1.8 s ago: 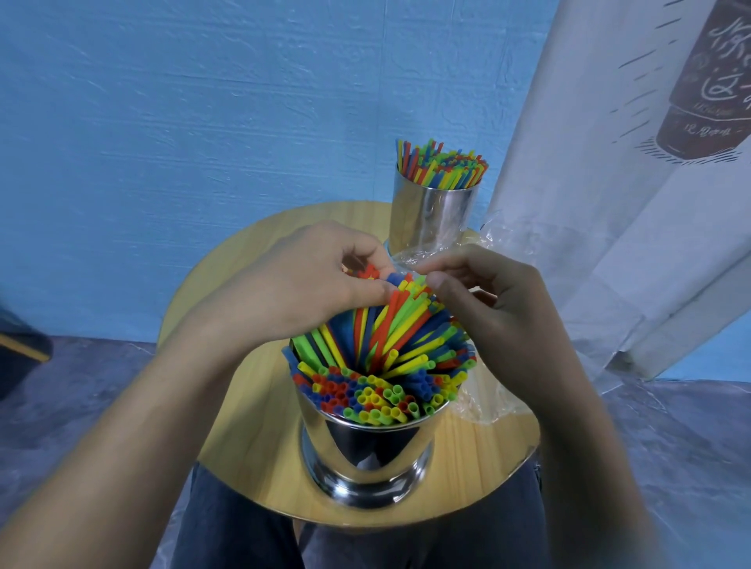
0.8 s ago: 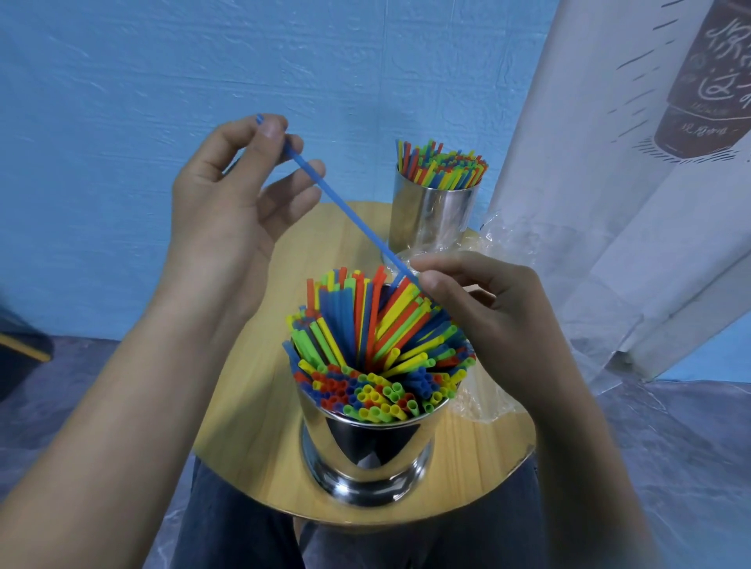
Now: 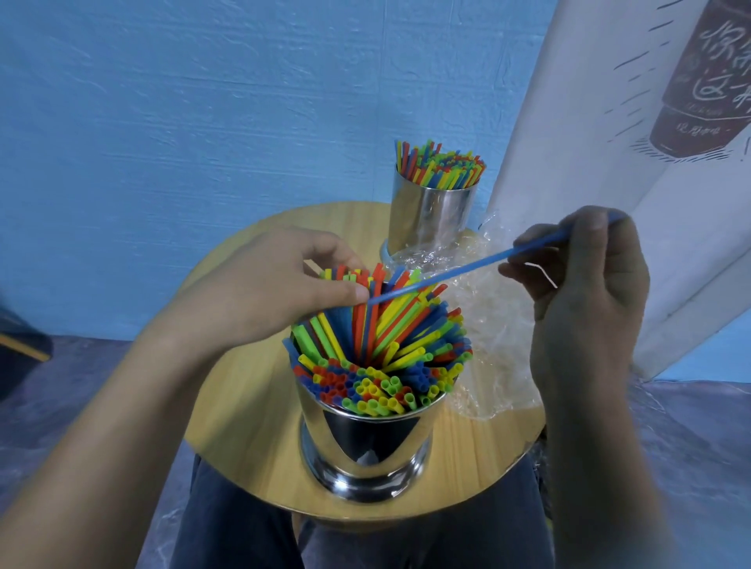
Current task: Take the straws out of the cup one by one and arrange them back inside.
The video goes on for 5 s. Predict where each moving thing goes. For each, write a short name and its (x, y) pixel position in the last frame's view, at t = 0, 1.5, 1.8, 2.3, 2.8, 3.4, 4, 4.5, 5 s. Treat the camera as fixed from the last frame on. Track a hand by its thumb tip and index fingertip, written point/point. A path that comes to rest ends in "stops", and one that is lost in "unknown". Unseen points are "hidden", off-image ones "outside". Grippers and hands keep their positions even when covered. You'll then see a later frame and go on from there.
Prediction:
red straw: hidden (326, 214) (371, 209) (472, 229) (493, 278) (430, 295) (417, 310) (412, 313) (403, 320)
left hand: (373, 285)/(368, 277) (284, 134)/(286, 133) (260, 150)/(260, 155) (378, 298)/(372, 272) (380, 287)/(373, 280) (373, 273)/(381, 275) (373, 284)/(378, 262) (379, 289)/(379, 258) (380, 284)/(378, 276)
right hand: (587, 215)/(558, 229) (421, 277)/(418, 275) (439, 255)/(425, 252) (556, 227)/(546, 230) (558, 225)/(527, 247) (446, 256)/(440, 240) (429, 284)/(420, 262) (444, 265)/(419, 263) (429, 281)/(413, 276)

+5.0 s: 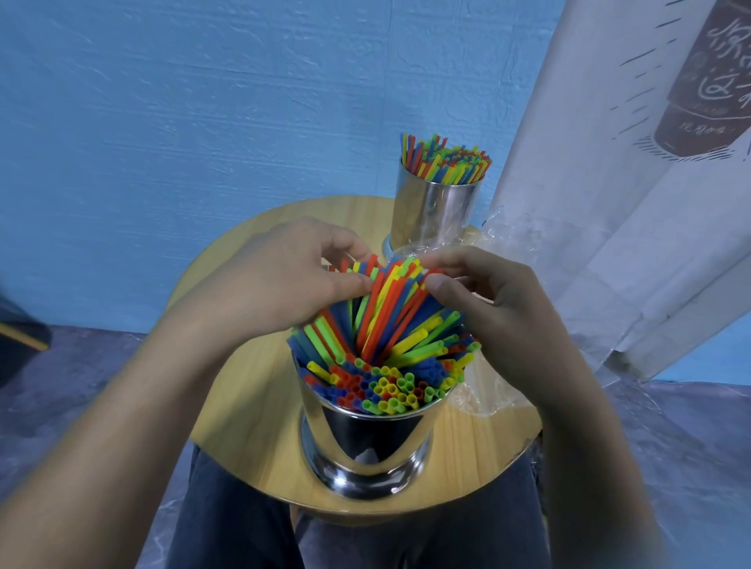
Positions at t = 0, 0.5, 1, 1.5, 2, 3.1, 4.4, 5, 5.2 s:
green straw: hidden hidden (377, 268) (364, 206) (328, 189) (496, 258) (431, 302) stops
red straw: hidden hidden (364, 281) (366, 250) (391, 268) (391, 268) hidden hidden hidden
green straw: hidden hidden hidden hidden hidden hidden (351, 208) (427, 220) (515, 224)
left hand: (385, 277)/(382, 270) (395, 276)/(396, 268) (399, 241)/(392, 240) (348, 158)/(354, 136) (269, 130)/(264, 125) (402, 285)/(401, 271) (271, 124)/(268, 132) (319, 170)/(311, 183) (391, 231)/(373, 237)
right hand: (434, 276)/(418, 270) (430, 273)/(406, 272) (429, 265)/(410, 276) (433, 265)/(410, 264) (434, 264)/(419, 257) (549, 214)/(526, 225) (430, 266)/(419, 257) (479, 239)/(476, 232) (535, 217)/(515, 215)

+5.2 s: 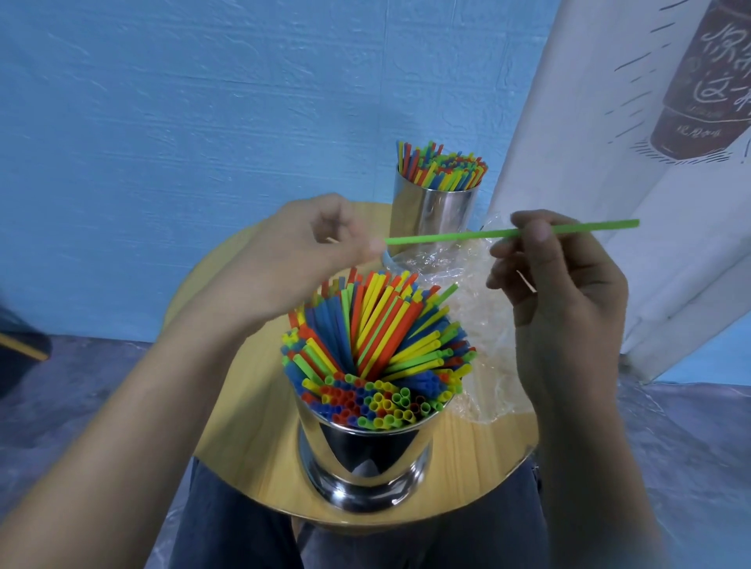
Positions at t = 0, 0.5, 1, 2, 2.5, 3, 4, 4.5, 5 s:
green straw: (510, 233) (532, 249) (445, 281) (417, 309) hidden hidden hidden hidden hidden
yellow straw: hidden hidden hidden hidden (383, 277) (345, 206) (514, 244) (495, 264) (499, 260)
left hand: (387, 241)/(369, 247) (409, 286)/(412, 287) (414, 293)/(414, 293) (415, 292)/(404, 290) (406, 230)/(402, 231) (272, 110)/(276, 102) (399, 268)/(396, 260) (389, 303)/(395, 296) (393, 281)/(390, 273)
right hand: (530, 226)/(510, 224) (575, 223)/(533, 244) (440, 269)/(450, 247) (439, 277)/(434, 276) (436, 280)/(423, 284) (433, 281)/(419, 280) (565, 223)/(527, 232) (539, 231)/(505, 251) (540, 225)/(507, 251)

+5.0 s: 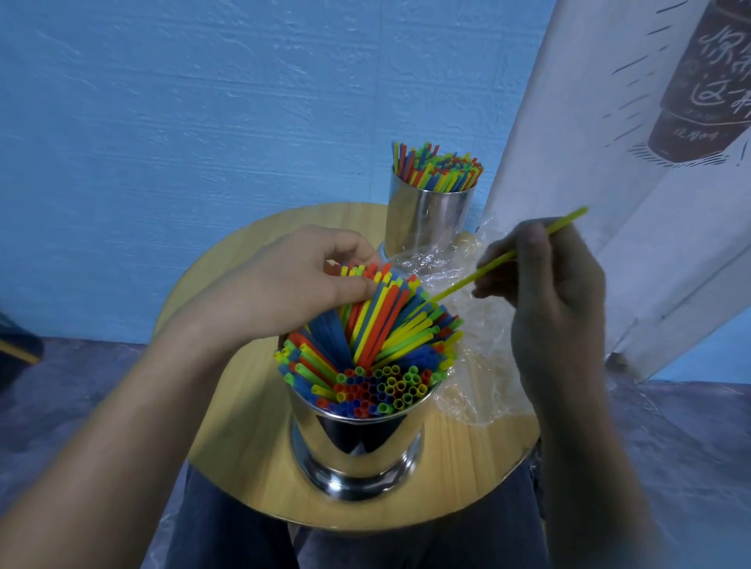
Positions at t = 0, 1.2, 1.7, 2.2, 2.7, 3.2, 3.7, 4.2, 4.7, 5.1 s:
red straw: hidden (358, 204) (466, 243) (478, 273) (409, 304) hidden hidden hidden hidden hidden
yellow straw: hidden hidden hidden hidden hidden (346, 257) (308, 208) (422, 229) (457, 275) (403, 312)
left hand: (388, 284)/(385, 276) (252, 139)/(243, 134) (365, 233)/(360, 226) (378, 292)/(381, 276) (383, 272)/(380, 269) (364, 206)/(374, 195) (232, 133)/(224, 118) (310, 205)/(300, 206) (378, 286)/(385, 283) (385, 288)/(377, 276)
right hand: (537, 227)/(503, 253) (435, 265)/(421, 255) (551, 228)/(525, 233) (546, 233)/(526, 238) (433, 265)/(427, 248) (432, 283)/(412, 288) (429, 278)/(410, 283) (494, 242)/(481, 237) (484, 235)/(465, 257) (421, 263)/(429, 261)

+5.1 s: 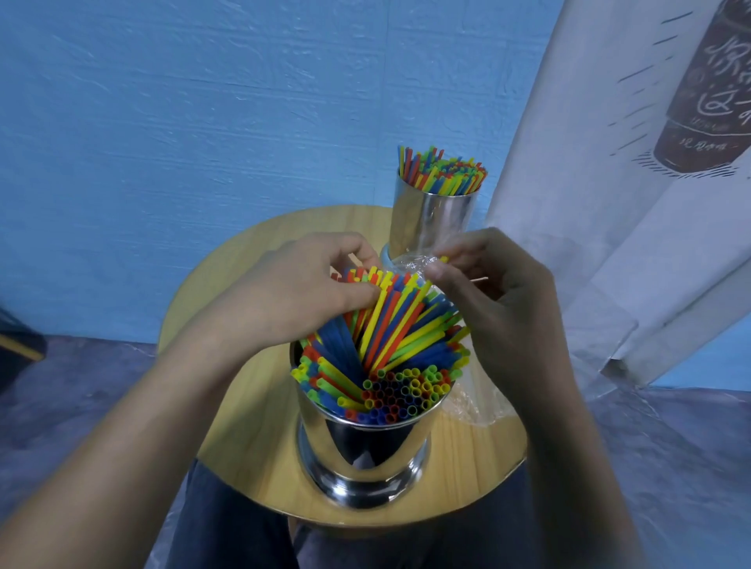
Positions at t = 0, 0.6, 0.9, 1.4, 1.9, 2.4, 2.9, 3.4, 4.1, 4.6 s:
yellow straw: hidden (376, 270) (343, 220) (421, 227) (506, 257) (435, 270) (409, 307) hidden hidden hidden
red straw: hidden hidden hidden hidden hidden hidden hidden (345, 200) (462, 233) (432, 288)
left hand: (392, 287)/(383, 276) (399, 234)/(393, 233) (286, 128)/(282, 106) (314, 189)/(304, 190) (397, 301)/(398, 280) (381, 285)/(372, 279) (398, 268)/(398, 273) (283, 129)/(291, 125) (356, 241)/(353, 245) (389, 297)/(388, 284)
right hand: (428, 264)/(436, 261) (441, 263)/(421, 288) (440, 268)/(421, 290) (477, 248)/(458, 250) (543, 226)/(526, 234) (442, 257)/(461, 219) (432, 265)/(420, 280) (434, 268)/(417, 262) (519, 225)/(501, 226) (453, 252)/(436, 245)

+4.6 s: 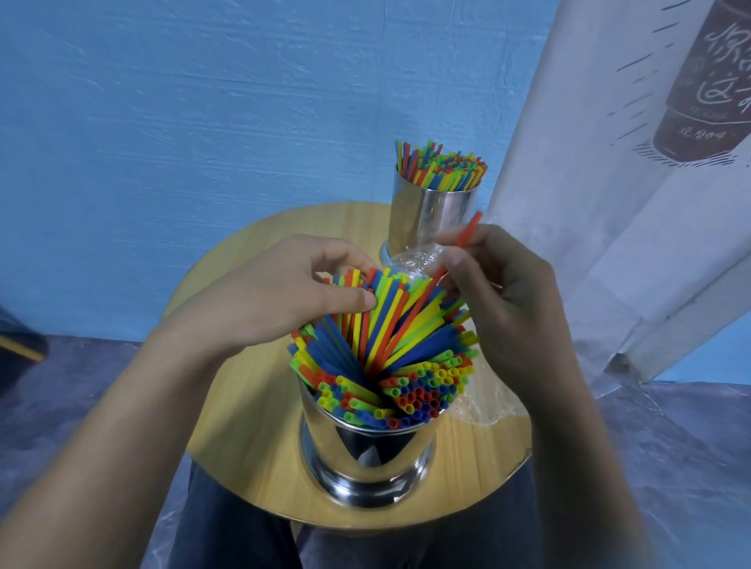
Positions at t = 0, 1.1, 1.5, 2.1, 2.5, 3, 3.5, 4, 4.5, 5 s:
yellow straw: hidden hidden hidden hidden (376, 293) (371, 284) (351, 229) (363, 237) (373, 236) (464, 224)
left hand: (386, 297)/(385, 283) (398, 307)/(401, 295) (399, 294)/(393, 295) (397, 275)/(404, 273) (406, 264)/(399, 255) (406, 249)/(405, 244) (341, 161)/(347, 143) (285, 167)/(279, 168) (285, 189)/(278, 195) (346, 219)/(331, 226)
right hand: (451, 251)/(434, 243) (431, 280)/(405, 287) (433, 277)/(409, 286) (437, 271)/(412, 281) (442, 272)/(413, 276) (438, 270)/(413, 278) (438, 276)/(413, 283) (438, 274)/(413, 278) (451, 259)/(434, 257) (541, 219)/(526, 214)

